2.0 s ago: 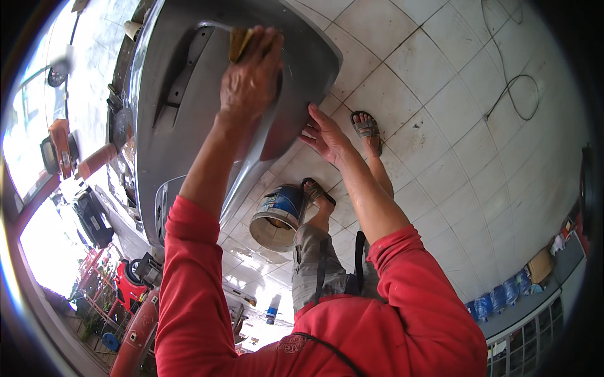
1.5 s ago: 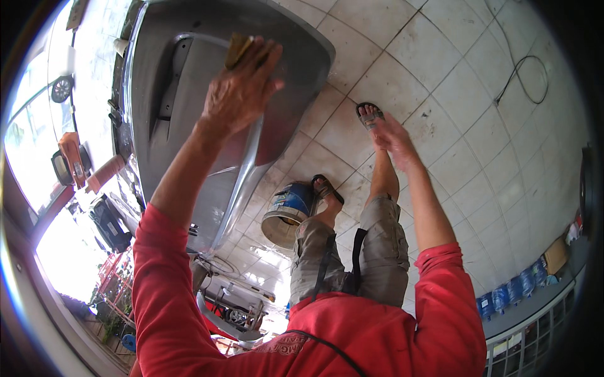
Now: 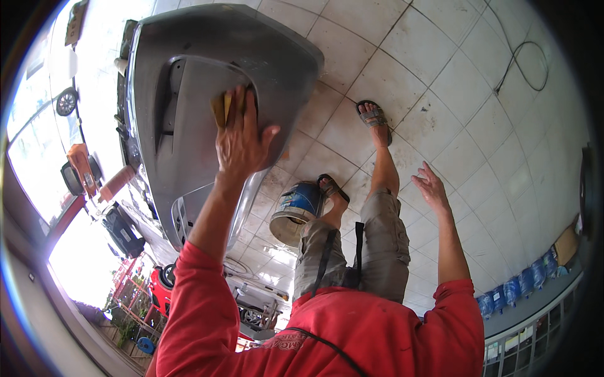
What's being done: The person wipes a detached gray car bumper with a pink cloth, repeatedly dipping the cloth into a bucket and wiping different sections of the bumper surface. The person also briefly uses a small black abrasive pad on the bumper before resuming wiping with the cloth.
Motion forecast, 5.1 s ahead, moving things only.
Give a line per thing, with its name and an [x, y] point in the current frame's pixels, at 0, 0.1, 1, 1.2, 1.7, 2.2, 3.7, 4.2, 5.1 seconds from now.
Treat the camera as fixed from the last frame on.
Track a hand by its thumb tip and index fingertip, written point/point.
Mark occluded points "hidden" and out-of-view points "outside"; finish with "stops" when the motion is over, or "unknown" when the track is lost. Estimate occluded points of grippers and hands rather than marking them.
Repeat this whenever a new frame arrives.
folded yellow and black abrasive pad: [223, 107] [212, 92] [203, 91] [198, 183] [178, 196] [220, 178] [275, 247] [283, 240] [295, 229]
left hand: [281, 128]/[247, 93] [264, 100]/[227, 71] [245, 119]/[223, 89] [238, 176]/[207, 158] [204, 180]/[173, 180] [255, 180]/[226, 159] [271, 246]/[267, 244] [298, 205]/[302, 202] [302, 181]/[300, 181]
right hand: [413, 176]/[425, 161] [410, 167]/[422, 151] [413, 138]/[419, 118] [447, 156]/[454, 140] [437, 137]/[442, 114] [402, 129]/[406, 96] [327, 210]/[317, 193] [287, 213]/[275, 203] [289, 209]/[277, 202]

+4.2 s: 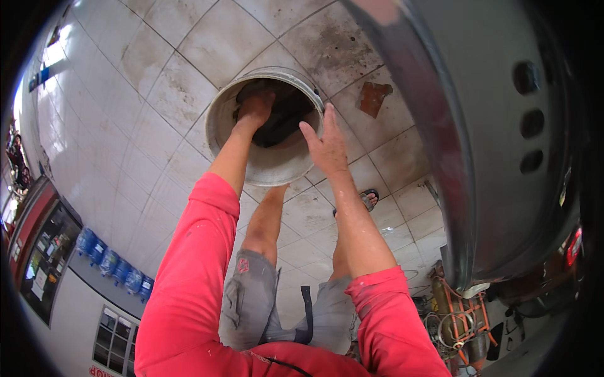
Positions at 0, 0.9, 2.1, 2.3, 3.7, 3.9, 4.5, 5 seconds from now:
folded yellow and black abrasive pad: [259, 131] [240, 107] hidden hidden hidden hidden hidden hidden
pink cloth: hidden hidden hidden hidden hidden hidden [246, 203] outside
left hand: [273, 96]/[268, 94] [309, 107]/[306, 98] [250, 104]/[250, 112] [306, 111]/[305, 100] [274, 116]/[265, 93] [277, 116]/[273, 107] [157, 196]/[222, 143] unknown
right hand: [306, 125]/[329, 102] [307, 123]/[328, 105] [308, 126]/[328, 111] [316, 133]/[330, 121] [276, 115]/[277, 113] [274, 106]/[274, 106] [193, 301]/[201, 291] unknown

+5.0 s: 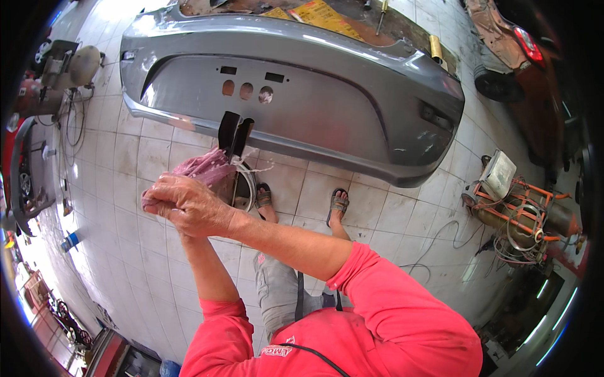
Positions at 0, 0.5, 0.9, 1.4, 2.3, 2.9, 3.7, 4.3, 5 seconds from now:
pink cloth: [203, 170] [207, 205] [182, 237] [209, 160] [459, 144] [362, 153] [176, 237] [142, 215] [250, 147]
right hand: [150, 214]/[152, 204] [172, 229]/[173, 227] [148, 278]/[151, 273] [254, 141]/[254, 137] [434, 114]/[449, 117] [371, 166]/[360, 140] [151, 219]/[159, 204] [119, 223]/[124, 217] [216, 125]/[223, 152]

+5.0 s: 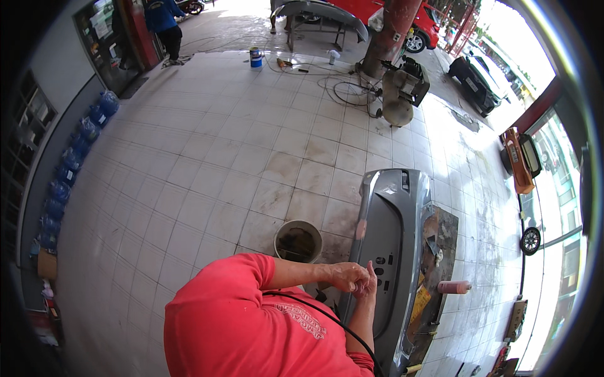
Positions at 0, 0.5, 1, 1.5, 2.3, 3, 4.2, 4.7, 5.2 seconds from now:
pink cloth: [365, 283] [333, 243] hidden hidden hidden [313, 221] [384, 331] [391, 376] [371, 369]
left hand: [351, 286]/[359, 286] [326, 239]/[334, 225] [318, 225]/[337, 215] [309, 219]/[313, 216] [322, 228]/[339, 228] [304, 226]/[320, 219] [407, 294]/[404, 300] outside [407, 334]/[393, 352]
right hand: [370, 261]/[358, 266] [323, 254]/[327, 246] [308, 231]/[305, 228] [304, 223]/[311, 223] [310, 240]/[317, 243] [310, 224]/[319, 223] [378, 348]/[382, 341] outside/[384, 369] outside/[388, 367]

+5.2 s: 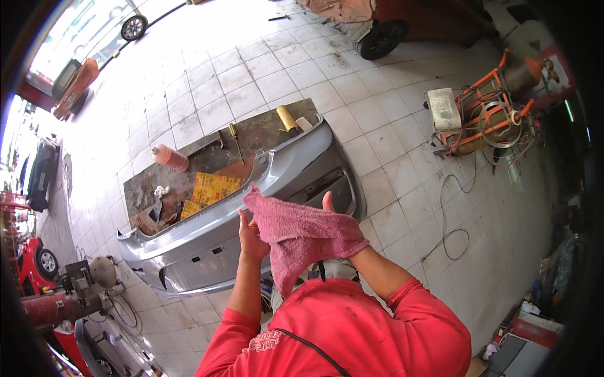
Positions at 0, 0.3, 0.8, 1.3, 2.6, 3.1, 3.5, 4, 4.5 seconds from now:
pink cloth: [300, 235] [300, 252] [271, 227] [262, 167] [141, 250] [145, 265] [205, 234] [293, 174] [283, 167]
left hand: [238, 211]/[268, 204] [249, 221]/[259, 217] [220, 232]/[238, 219] [284, 167]/[279, 156] [143, 252]/[141, 249] [148, 265]/[140, 260] [227, 228]/[208, 225] [318, 191]/[304, 177] [246, 206]/[233, 201]
right hand: [323, 193]/[286, 218] [341, 233]/[315, 245] [255, 213]/[244, 206] [289, 219]/[301, 195] [293, 219]/[313, 188] [282, 221]/[302, 190] [280, 225]/[284, 192] [302, 192]/[301, 171] [273, 180]/[269, 165]

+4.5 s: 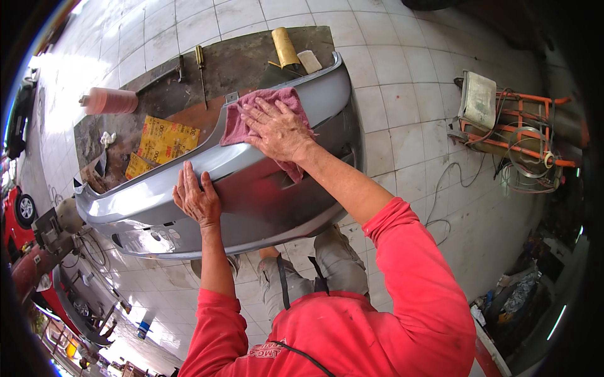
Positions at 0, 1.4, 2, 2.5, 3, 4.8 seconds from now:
pink cloth: [267, 121] [358, 161] [320, 135] [167, 194] [163, 218] [279, 234]
left hand: [205, 171]/[188, 161] [172, 186]/[166, 176] [197, 176]/[175, 163] [205, 267]/[195, 256] [212, 284]/[215, 277] [225, 244]/[233, 225]
right hand: [248, 139]/[245, 114] [357, 161]/[353, 153] [305, 165]/[296, 150] [175, 216]/[158, 211] [176, 230]/[157, 215] [284, 234]/[276, 218]

